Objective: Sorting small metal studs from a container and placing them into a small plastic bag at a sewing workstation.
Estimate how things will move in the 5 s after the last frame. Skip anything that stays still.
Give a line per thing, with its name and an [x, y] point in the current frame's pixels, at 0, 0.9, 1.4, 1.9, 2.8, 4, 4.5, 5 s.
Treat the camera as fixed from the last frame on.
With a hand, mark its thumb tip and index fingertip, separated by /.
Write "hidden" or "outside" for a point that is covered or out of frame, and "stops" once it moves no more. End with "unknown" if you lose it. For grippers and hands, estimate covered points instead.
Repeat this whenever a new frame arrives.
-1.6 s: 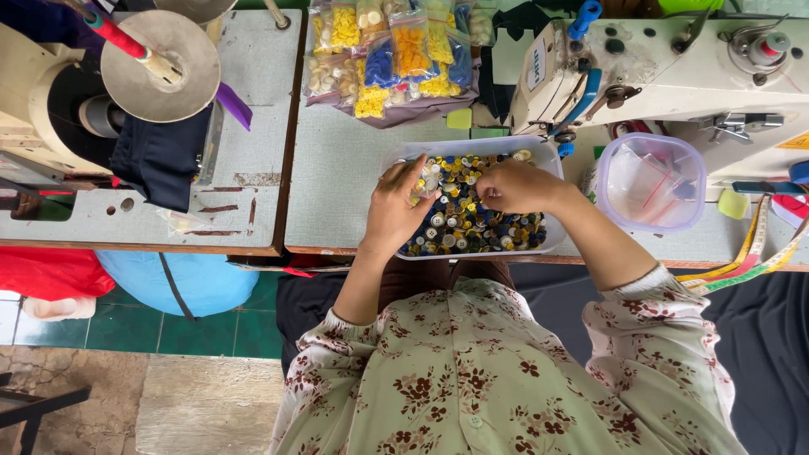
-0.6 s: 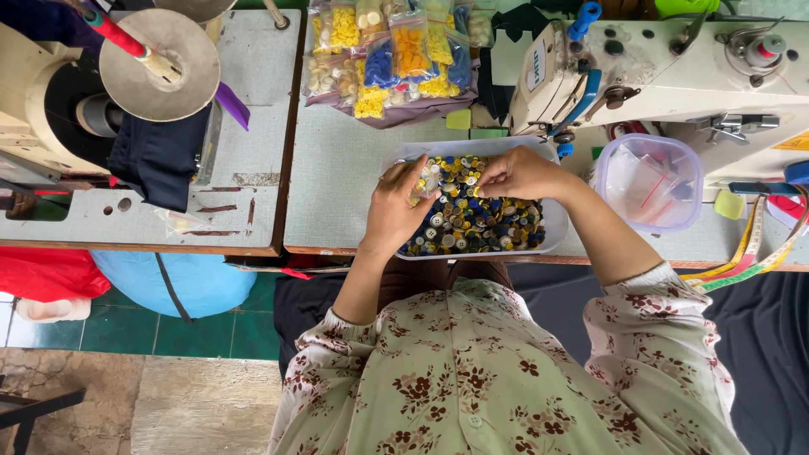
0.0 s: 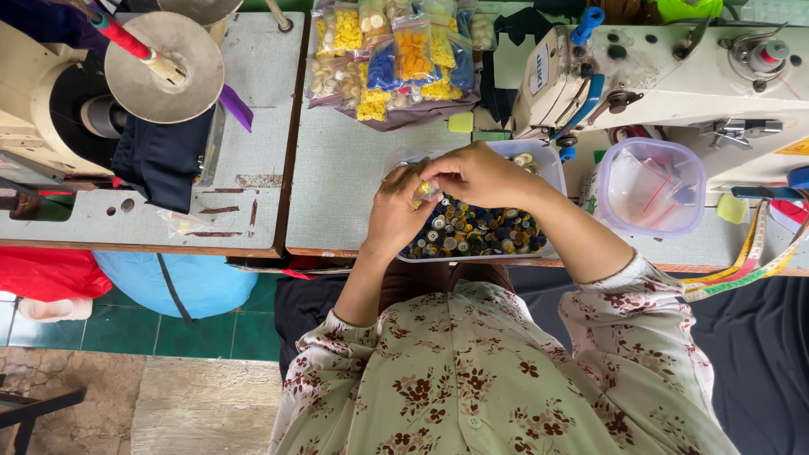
left hand: [436, 194]/[428, 162] [448, 208]/[438, 166] [439, 197]/[434, 172] [437, 199]/[435, 170] [437, 199]/[434, 170] [438, 197]/[435, 169] [430, 189]/[423, 161] [429, 190]/[423, 162]
right hand: [438, 183]/[425, 181] [444, 188]/[439, 196] [465, 169]/[454, 171] [490, 195]/[490, 193] [484, 195]/[482, 192] [499, 181]/[479, 169] [476, 179]/[476, 182] [478, 189]/[476, 186]

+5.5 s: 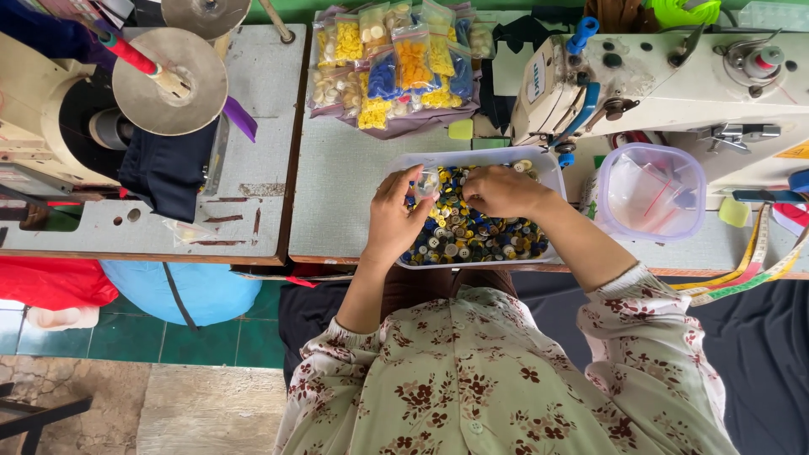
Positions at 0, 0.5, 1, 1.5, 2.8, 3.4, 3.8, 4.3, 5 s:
right hand: [469, 200]/[464, 202] [439, 176]/[431, 179] [449, 192]/[450, 189] [439, 166]/[434, 171] [437, 171]/[427, 172] [444, 213]/[443, 214] [446, 205]/[440, 208] [439, 215]/[442, 208] [434, 167]/[425, 168]

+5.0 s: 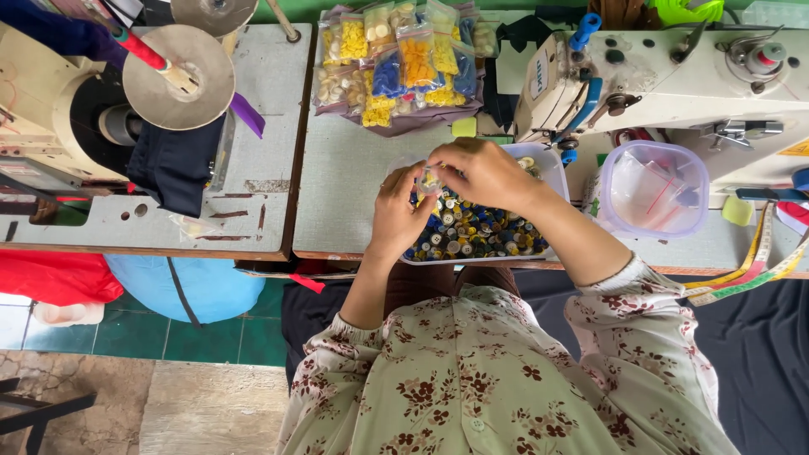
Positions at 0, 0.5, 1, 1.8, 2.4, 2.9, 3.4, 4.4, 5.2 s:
right hand: [439, 166]/[430, 167] [485, 202]/[448, 199] [442, 189]/[442, 187] [432, 195]/[429, 192] [450, 191]/[453, 190] [455, 170]/[454, 174] [455, 172]/[445, 177] [442, 191]/[437, 190] [444, 162]/[439, 159]

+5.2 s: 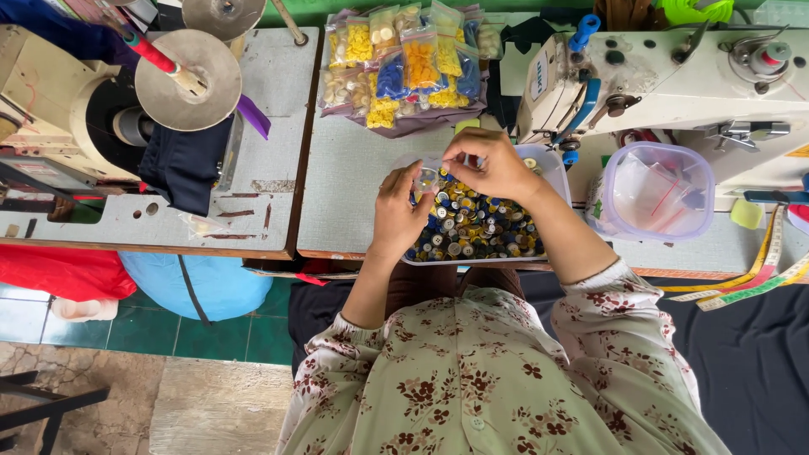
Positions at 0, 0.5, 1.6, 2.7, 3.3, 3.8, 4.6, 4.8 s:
right hand: [447, 163]/[442, 160] [452, 214]/[445, 211] [455, 154]/[440, 157] [460, 184]/[451, 180] [455, 187]/[448, 183] [458, 187]/[451, 180] [444, 174]/[430, 167] [452, 163]/[441, 158]

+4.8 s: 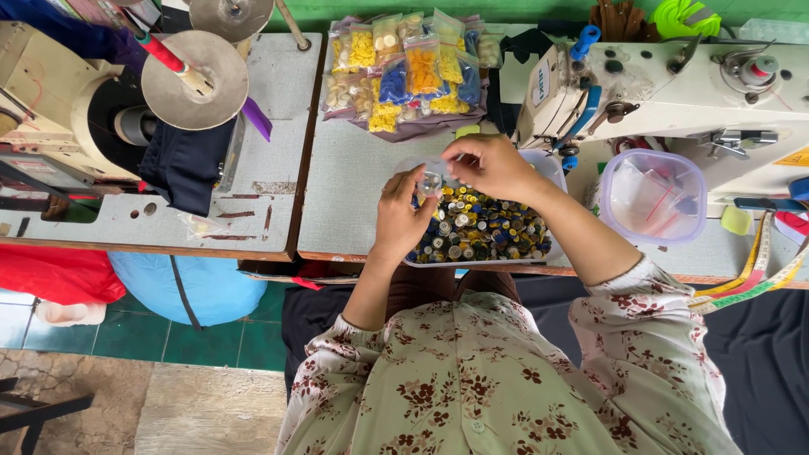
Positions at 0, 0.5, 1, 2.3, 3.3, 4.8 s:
right hand: [454, 167]/[443, 162] [449, 191]/[446, 193] [469, 189]/[460, 181] [456, 189]/[454, 192] [468, 221]/[463, 222] [465, 194]/[464, 197]

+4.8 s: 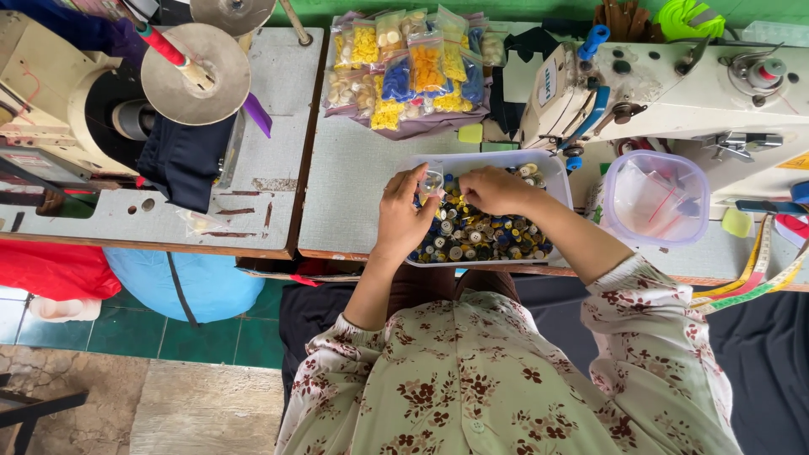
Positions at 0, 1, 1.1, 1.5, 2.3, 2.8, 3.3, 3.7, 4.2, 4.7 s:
right hand: [468, 194]/[467, 196] [466, 200]/[465, 199] [467, 200]/[468, 200] [468, 194]/[469, 197] [467, 199]/[460, 197] [464, 209]/[460, 209] [460, 172]/[455, 176] [454, 156]/[444, 159] [461, 199]/[461, 202] [467, 196]/[466, 193]

